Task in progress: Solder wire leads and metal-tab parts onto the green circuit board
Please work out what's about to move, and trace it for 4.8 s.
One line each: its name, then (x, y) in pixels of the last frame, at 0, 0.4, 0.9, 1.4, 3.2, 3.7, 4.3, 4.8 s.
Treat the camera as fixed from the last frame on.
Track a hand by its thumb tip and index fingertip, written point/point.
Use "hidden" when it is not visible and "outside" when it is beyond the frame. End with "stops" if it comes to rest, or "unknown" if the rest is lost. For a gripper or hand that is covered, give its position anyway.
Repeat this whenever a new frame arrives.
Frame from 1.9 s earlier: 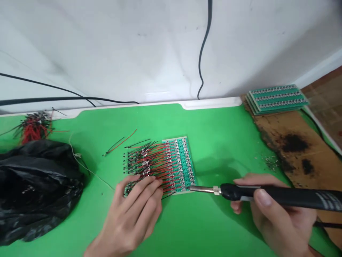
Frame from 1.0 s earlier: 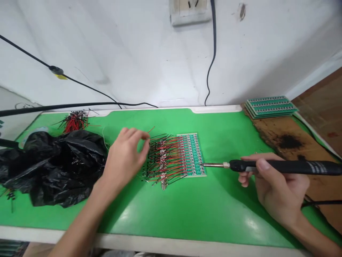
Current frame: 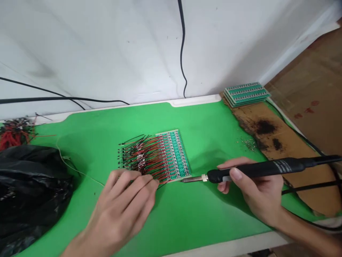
black soldering iron: (246, 172) (242, 169) (242, 169) (241, 170) (236, 171) (235, 171) stops
left hand: (151, 187)/(158, 186) (145, 197)/(158, 189) (145, 200)/(159, 190) (145, 201)/(159, 191) (148, 201)/(163, 192) (143, 203)/(160, 191) (148, 202)/(161, 191) (147, 201)/(160, 191)

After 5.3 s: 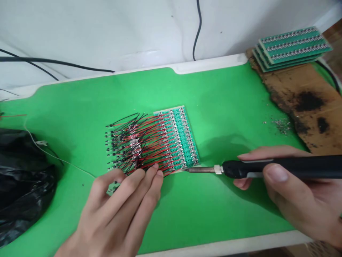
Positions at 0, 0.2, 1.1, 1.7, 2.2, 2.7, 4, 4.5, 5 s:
black soldering iron: (268, 168) (272, 171) (333, 138) (258, 95) (258, 97) (256, 99) (244, 102) (244, 102) (250, 99)
red wire lead: (166, 176) (166, 175) (164, 177) (155, 192) (147, 207) stops
bunch of black wires with metal tabs: hidden hidden hidden hidden hidden hidden outside outside (44, 131)
right hand: (256, 163)/(243, 158) (261, 166)/(247, 161) (313, 124)/(277, 133) (258, 76)/(245, 101) (264, 75)/(228, 107) (265, 77)/(230, 111) (246, 85)/(233, 107) (245, 83)/(230, 107) (254, 81)/(230, 108)

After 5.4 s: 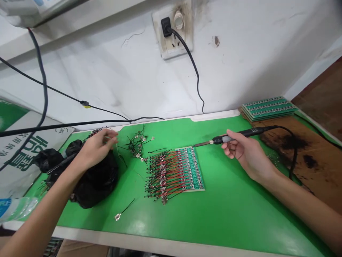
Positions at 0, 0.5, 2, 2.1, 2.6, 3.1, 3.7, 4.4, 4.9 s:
black soldering iron: (230, 137) (229, 136) (228, 128) (230, 130) (273, 107) outside (221, 137) (225, 133) (222, 137)
black wire with metal tab: hidden hidden (174, 145) (174, 146) (172, 145) (171, 142) (172, 148) (181, 155) (177, 154)
left hand: (122, 137)/(120, 136) (127, 158)/(122, 159) (172, 146)/(175, 148) (172, 147)/(175, 151) (169, 145)/(172, 149) (169, 144)/(170, 147) (170, 150)/(172, 154) (175, 157)/(179, 159) (170, 156)/(175, 156)
right hand: (224, 129)/(224, 141) (220, 131)/(222, 141) (218, 121)/(220, 138) (219, 122)/(219, 138) unknown

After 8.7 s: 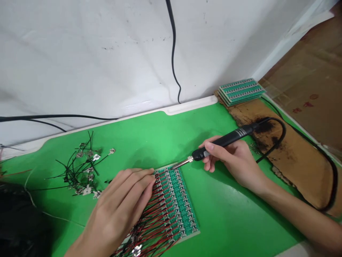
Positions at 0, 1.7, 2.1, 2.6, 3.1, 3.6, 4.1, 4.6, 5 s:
black wire with metal tab: (157, 172) (150, 184) stops
black wire with metal tab: hidden hidden (145, 200) (154, 182) (158, 180) (162, 179) stops

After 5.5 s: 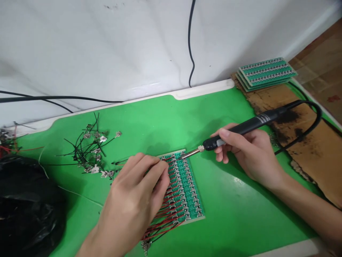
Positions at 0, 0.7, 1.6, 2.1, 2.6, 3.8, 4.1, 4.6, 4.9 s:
black soldering iron: (236, 131) (235, 132) (236, 136) (236, 136) (237, 135) (232, 136) (231, 136) (233, 134) (235, 133)
black wire with metal tab: (168, 163) (169, 163) (158, 173) (158, 173) (158, 173) hidden hidden hidden hidden
black wire with metal tab: hidden hidden (101, 179) (104, 176) (55, 154) (157, 178) (162, 171) (161, 168) (162, 168)
left hand: (165, 169)/(170, 171) (167, 169)/(171, 169) (99, 170)/(105, 168) (104, 175)/(110, 178) (57, 156)/(44, 167) (150, 183)/(157, 183) (159, 175)/(165, 177) stops

